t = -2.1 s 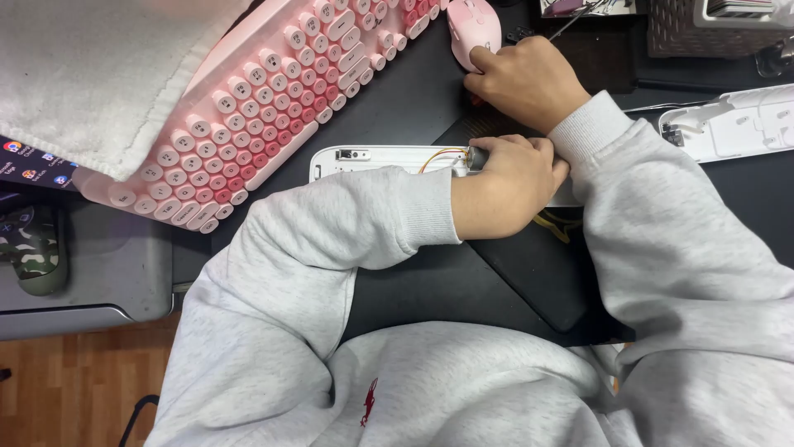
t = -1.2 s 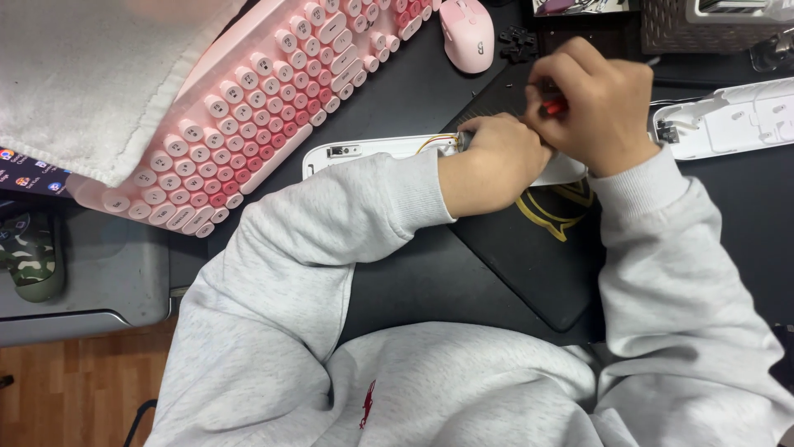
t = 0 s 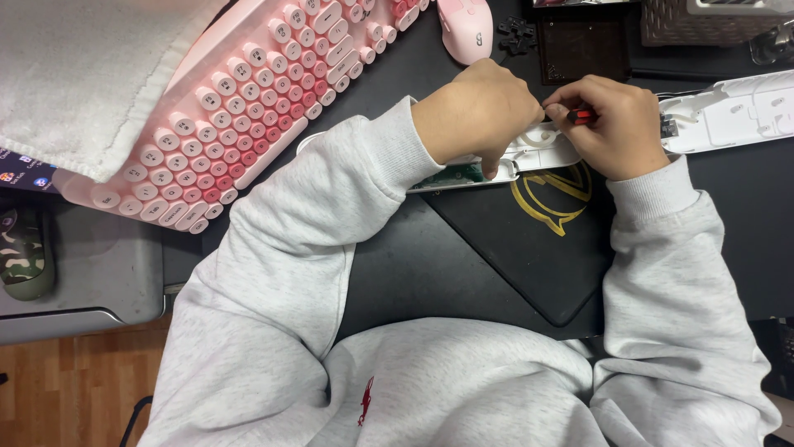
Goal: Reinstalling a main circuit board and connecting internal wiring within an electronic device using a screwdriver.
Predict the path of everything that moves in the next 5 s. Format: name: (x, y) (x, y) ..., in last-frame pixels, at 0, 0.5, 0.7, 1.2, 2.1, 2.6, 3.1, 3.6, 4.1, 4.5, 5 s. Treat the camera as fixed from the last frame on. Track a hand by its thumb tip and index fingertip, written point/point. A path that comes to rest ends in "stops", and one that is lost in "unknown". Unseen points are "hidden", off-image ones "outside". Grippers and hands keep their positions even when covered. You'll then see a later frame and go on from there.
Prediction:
red precision screwdriver: (586, 114) (585, 113) (581, 115) (579, 122) (577, 119) (572, 122) (569, 122) (568, 119) (613, 81) (637, 73) (636, 75)
left hand: (488, 182)/(511, 127) (488, 181)/(507, 131) (489, 180)/(506, 131) (489, 177)/(504, 131) (489, 177)/(505, 131) (492, 174)/(506, 131) (493, 173)/(505, 130) (490, 164)/(520, 131) stops
right hand: (555, 106)/(553, 107) (555, 106)/(556, 109) (556, 107)/(553, 110) (548, 107)/(550, 109) (565, 107)/(549, 113) (579, 109)/(550, 108) (574, 103)/(553, 108) (567, 100)/(552, 107) (617, 85)/(594, 72) (639, 83)/(663, 49) (637, 89)/(660, 53)

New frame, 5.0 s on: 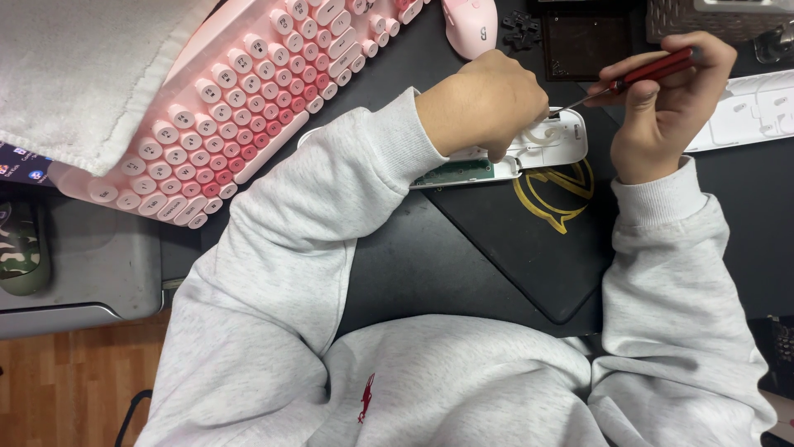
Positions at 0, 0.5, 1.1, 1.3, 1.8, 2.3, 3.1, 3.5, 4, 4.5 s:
right hand: (644, 86)/(668, 49) (650, 77)/(674, 41) (645, 81)/(693, 26) (638, 85)/(685, 40) (621, 69)/(699, 20) (631, 76)/(688, 26) (618, 76)/(690, 29) (611, 73)/(697, 20) (618, 84)/(694, 26) (613, 85)/(686, 37)

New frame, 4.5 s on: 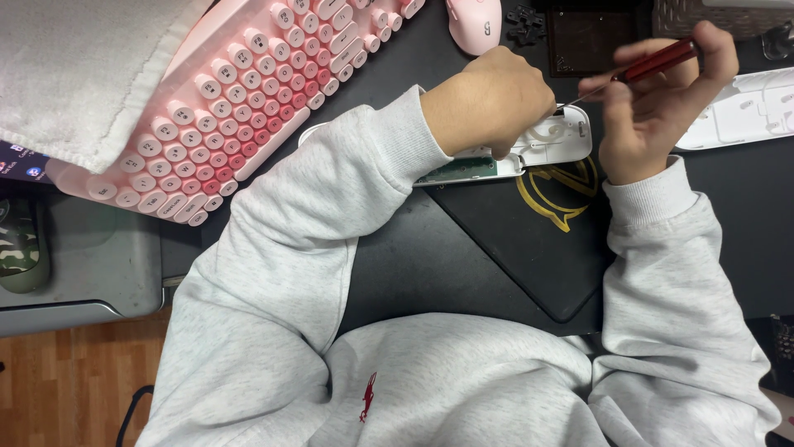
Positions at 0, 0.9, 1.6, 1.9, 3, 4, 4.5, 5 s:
red precision screwdriver: (645, 66) (641, 62) (637, 62) (638, 68) (635, 68) (639, 75) (660, 67) (694, 54)
left hand: (495, 154)/(516, 126) (495, 156)/(517, 125) (494, 156)/(517, 125) (494, 158)/(518, 124) (495, 158)/(516, 125) (495, 159)/(516, 126) (486, 155)/(515, 123) (485, 100)/(492, 110)
right hand: (621, 80)/(697, 31) (620, 72)/(701, 30) (609, 73)/(698, 27) (601, 74)/(684, 39) (603, 73)/(679, 37) (597, 73)/(678, 48) (624, 62)/(713, 36) (667, 45)/(768, 22)

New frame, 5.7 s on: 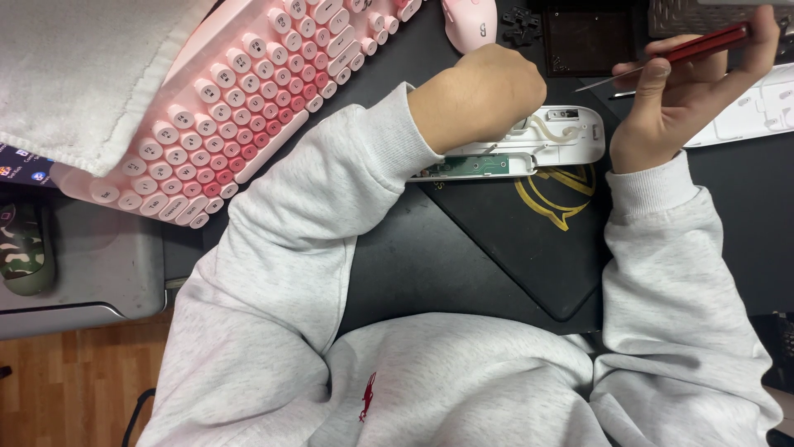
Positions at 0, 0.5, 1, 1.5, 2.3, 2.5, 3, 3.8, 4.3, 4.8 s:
red precision screwdriver: (689, 50) (682, 51) (672, 51) (666, 50) (614, 77) (609, 87) (611, 91) (585, 132) (555, 138) (555, 141)
white device housing with circuit board: (464, 154) (466, 154) (467, 155) (483, 155) (497, 152) (499, 142) stops
left hand: (491, 104)/(493, 119) (490, 100)/(496, 119) (492, 105)/(496, 123) (510, 111)/(524, 117) (532, 107)/(541, 114) (532, 108)/(529, 106) (499, 95)/(502, 94) (505, 97)/(510, 98) (509, 103)/(502, 106) (497, 103)/(489, 108)
right hand: (661, 49)/(764, 20) (659, 53)/(756, 19) (654, 52)/(742, 18) (646, 54)/(723, 15) (617, 75)/(623, 75) (605, 77)/(610, 78) (606, 78)/(612, 78) (582, 114)/(555, 111) (549, 113)/(532, 116) (544, 120)/(540, 125)

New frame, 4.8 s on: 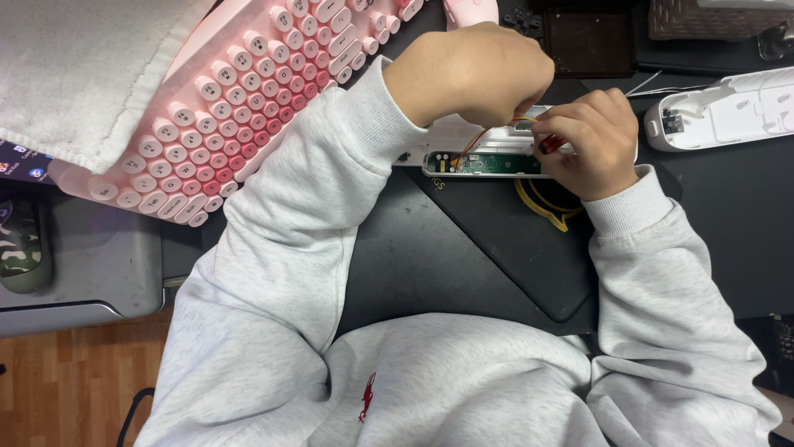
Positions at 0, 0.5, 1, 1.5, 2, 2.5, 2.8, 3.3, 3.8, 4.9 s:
red precision screwdriver: (556, 142) (552, 144) (551, 144) (564, 169) (569, 178) (566, 177) (566, 174) (566, 174) (565, 173) (555, 168)
left hand: (498, 104)/(490, 108) (493, 110)/(502, 118) (492, 103)/(493, 114) (483, 100)/(476, 101) (505, 85)/(511, 80) (504, 81)/(514, 100) (505, 79)/(517, 99) (509, 86)/(520, 102) stops
right hand: (545, 120)/(541, 126) (528, 126)/(542, 127) (534, 127)/(538, 132) (557, 150)/(532, 143) (557, 163)/(527, 154) (559, 157)/(528, 151) (559, 156)/(534, 147) (560, 155)/(538, 145) (557, 155)/(535, 145) (546, 154)/(527, 144)

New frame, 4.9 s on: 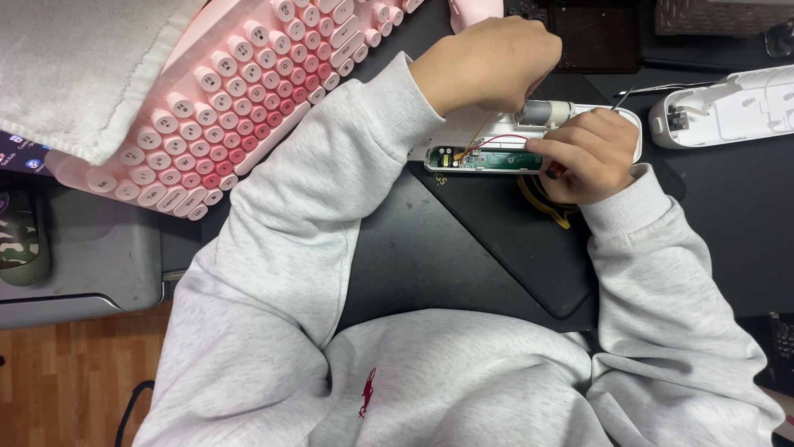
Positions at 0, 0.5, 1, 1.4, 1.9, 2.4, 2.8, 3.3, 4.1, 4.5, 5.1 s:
red precision screwdriver: (560, 165) (554, 162) (553, 163) (552, 164) (550, 164) (553, 159) (577, 135) (601, 131) (603, 135) (607, 133) (611, 94)
left hand: (508, 83)/(519, 95) (508, 87)/(516, 99) (489, 88)/(504, 100) (493, 99)/(500, 108) (483, 96)/(501, 107) (506, 79)/(514, 100) (537, 108)/(521, 108) (528, 88)/(538, 102) (533, 107)/(538, 114) (536, 104)/(545, 117) (534, 105)/(547, 118)
right hand: (551, 150)/(531, 140) (548, 148)/(527, 140) (546, 149)/(527, 140) (546, 150)/(527, 140) (542, 150)/(522, 140) (549, 145)/(528, 130) (575, 112)/(558, 102) (593, 103)/(582, 95) (599, 120)/(580, 106) (605, 120)/(587, 111) (593, 92)/(590, 84)

